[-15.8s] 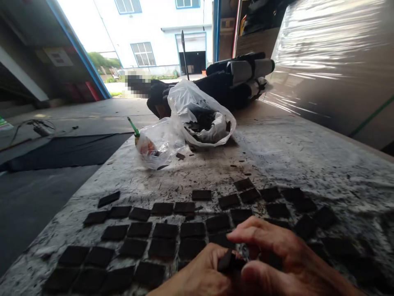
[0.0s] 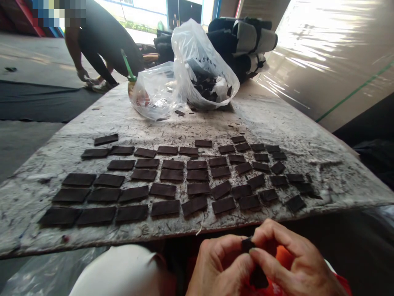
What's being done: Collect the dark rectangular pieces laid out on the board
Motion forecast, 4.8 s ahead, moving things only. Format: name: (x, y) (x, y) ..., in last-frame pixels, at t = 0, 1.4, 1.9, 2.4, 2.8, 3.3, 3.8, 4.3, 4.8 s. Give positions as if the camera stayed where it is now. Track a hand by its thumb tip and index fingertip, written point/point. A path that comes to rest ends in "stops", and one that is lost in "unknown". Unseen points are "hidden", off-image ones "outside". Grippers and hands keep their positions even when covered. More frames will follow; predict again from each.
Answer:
stack of dark rectangular pieces: (252, 258) (254, 265) (254, 266) (252, 262) (258, 252) (257, 254) (251, 243) (251, 251) (254, 268)
right hand: (253, 246)/(258, 258) (254, 253)/(260, 267) (248, 241)/(250, 241) (248, 234)/(254, 252) (257, 226)/(263, 245) (259, 233)/(261, 253) (262, 235)/(261, 250) unknown

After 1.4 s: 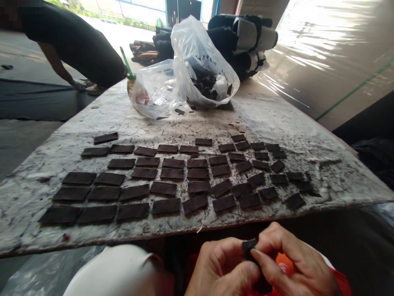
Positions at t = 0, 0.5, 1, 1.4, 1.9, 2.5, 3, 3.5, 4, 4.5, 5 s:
stack of dark rectangular pieces: (254, 261) (254, 262) (252, 259) (258, 249) (257, 251) (251, 241) (251, 248) (254, 264) (253, 269) (252, 265) (252, 269)
right hand: (254, 250)/(260, 263) (248, 239)/(250, 238) (248, 231)/(254, 249) (257, 224)/(263, 243) (259, 231)/(260, 250) (262, 233)/(261, 247) unknown

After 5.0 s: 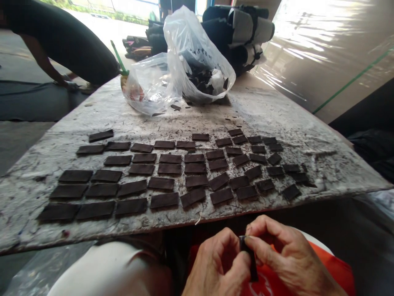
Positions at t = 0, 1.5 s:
left hand: (245, 257)/(240, 268) (250, 241)/(238, 255)

